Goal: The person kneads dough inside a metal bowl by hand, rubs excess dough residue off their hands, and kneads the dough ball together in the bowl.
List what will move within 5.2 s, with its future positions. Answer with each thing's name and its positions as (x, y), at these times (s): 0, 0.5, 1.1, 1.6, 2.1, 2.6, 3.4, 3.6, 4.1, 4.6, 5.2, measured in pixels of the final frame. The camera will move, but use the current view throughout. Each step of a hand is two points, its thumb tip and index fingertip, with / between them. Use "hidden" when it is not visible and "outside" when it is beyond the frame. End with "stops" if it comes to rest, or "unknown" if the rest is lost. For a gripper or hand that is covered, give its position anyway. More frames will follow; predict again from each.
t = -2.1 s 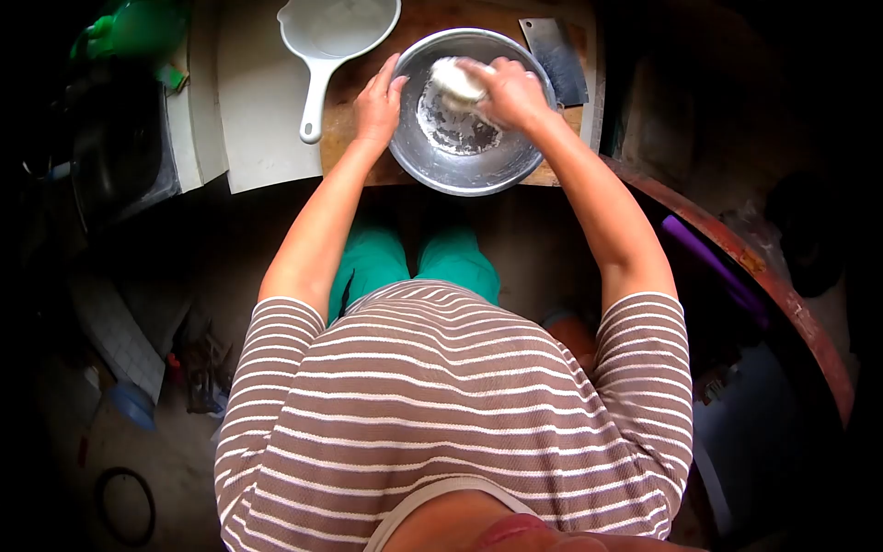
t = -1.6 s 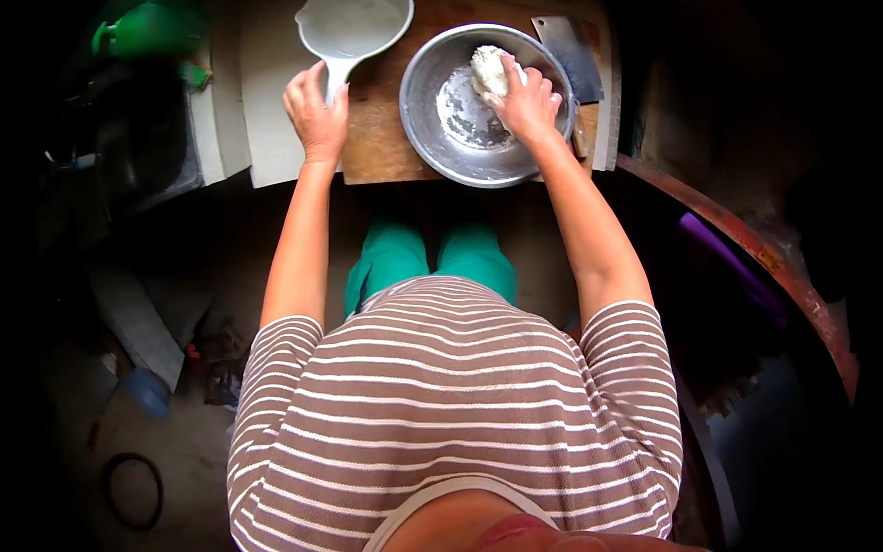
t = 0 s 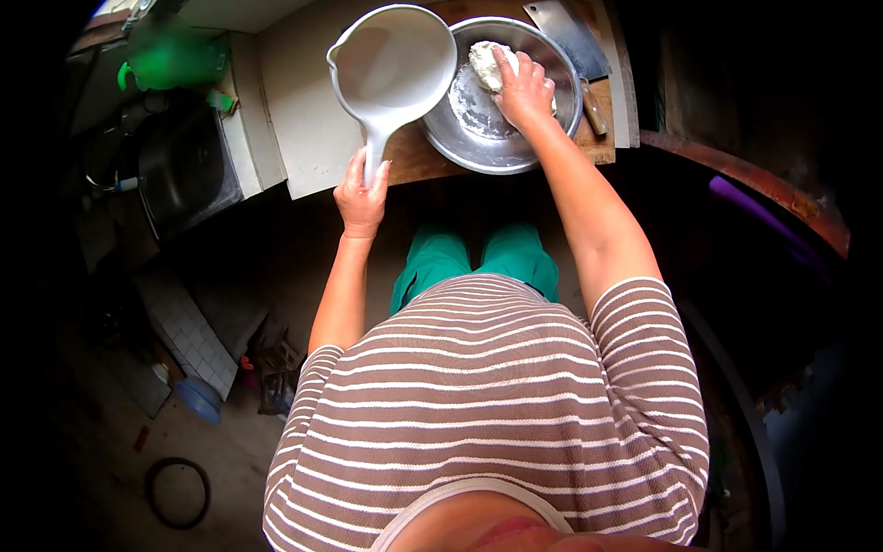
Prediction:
white plastic water scoop: (392, 72) (394, 73) (396, 73) (399, 72) (399, 74) (372, 63) (361, 47) stops
lump of white dough: (498, 70) (498, 71) (498, 71) (498, 71) (499, 71) (500, 70) (495, 84) (477, 90) (457, 84) (462, 133) (480, 154)

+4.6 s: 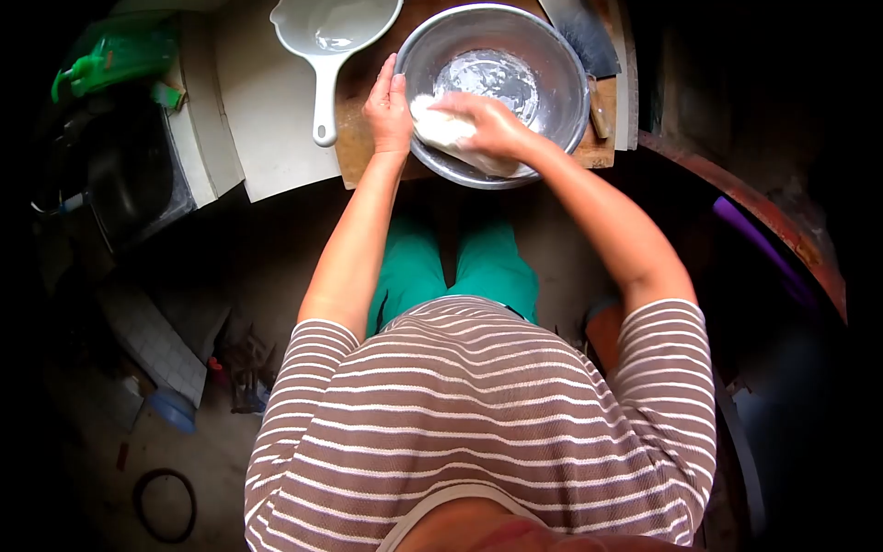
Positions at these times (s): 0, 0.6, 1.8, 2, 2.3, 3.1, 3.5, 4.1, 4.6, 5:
round metal mixing bowl: (491, 95) (497, 107) (528, 101) (523, 98) (507, 96) (504, 99) (503, 101) (498, 92) stops
lump of white dough: (455, 134) (473, 158) (498, 87) (478, 79) (470, 140) (459, 135) (510, 77) (503, 93) (461, 128) (509, 58)
left hand: (400, 76)/(393, 56) (411, 69)/(408, 52) (451, 123)/(428, 99) (441, 95)/(426, 71) (417, 66)/(416, 47) (432, 41)/(437, 23) (410, 103)/(400, 86) (409, 67)/(399, 55) (411, 67)/(401, 56) (416, 65)/(407, 55)
right hand: (457, 143)/(431, 106) (494, 170)/(457, 150) (490, 85)/(520, 54) (472, 79)/(498, 40) (489, 146)/(453, 123) (477, 140)/(445, 118) (510, 73)/(524, 38) (506, 94)/(507, 53) (459, 128)/(437, 96) (529, 76)/(504, 36)

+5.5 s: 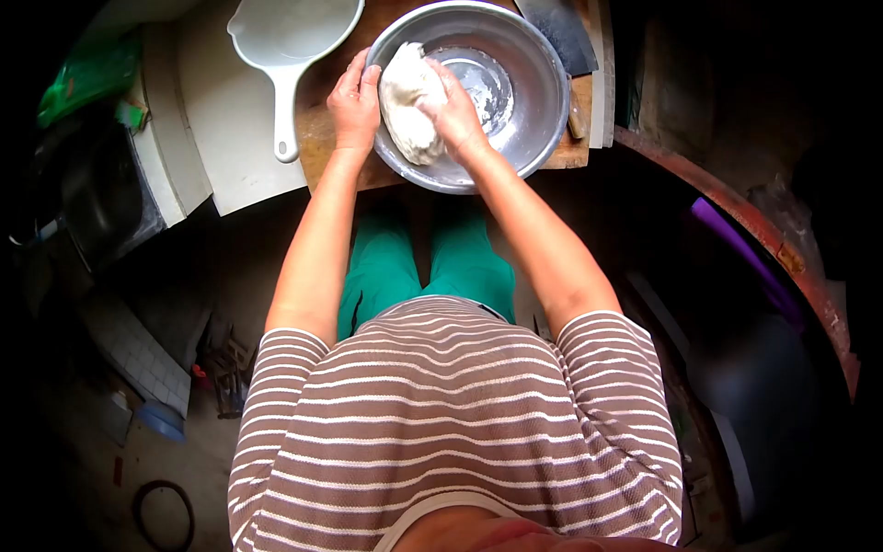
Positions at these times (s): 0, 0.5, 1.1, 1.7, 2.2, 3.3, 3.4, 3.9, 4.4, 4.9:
round metal mixing bowl: (466, 97) (470, 103) (470, 107) (471, 109) (469, 105) (479, 86) stops
lump of white dough: (411, 102) (516, 72) stops
left hand: (376, 67)/(369, 50) (395, 69)/(383, 46) (386, 80)/(374, 49) (386, 78)/(376, 47) (389, 78)/(380, 42) (403, 95)/(369, 61) (399, 97)/(372, 60) (397, 88)/(375, 49) (394, 77)/(374, 46) (379, 70)/(374, 53)
right hand: (415, 103)/(423, 63) (461, 135)/(439, 113) (403, 133)/(406, 91) (408, 149)/(407, 109) (423, 160)/(427, 118) (439, 150)/(443, 114) (458, 160)/(457, 125) (444, 132)/(437, 99) (436, 131)/(428, 97) (431, 149)/(406, 124)

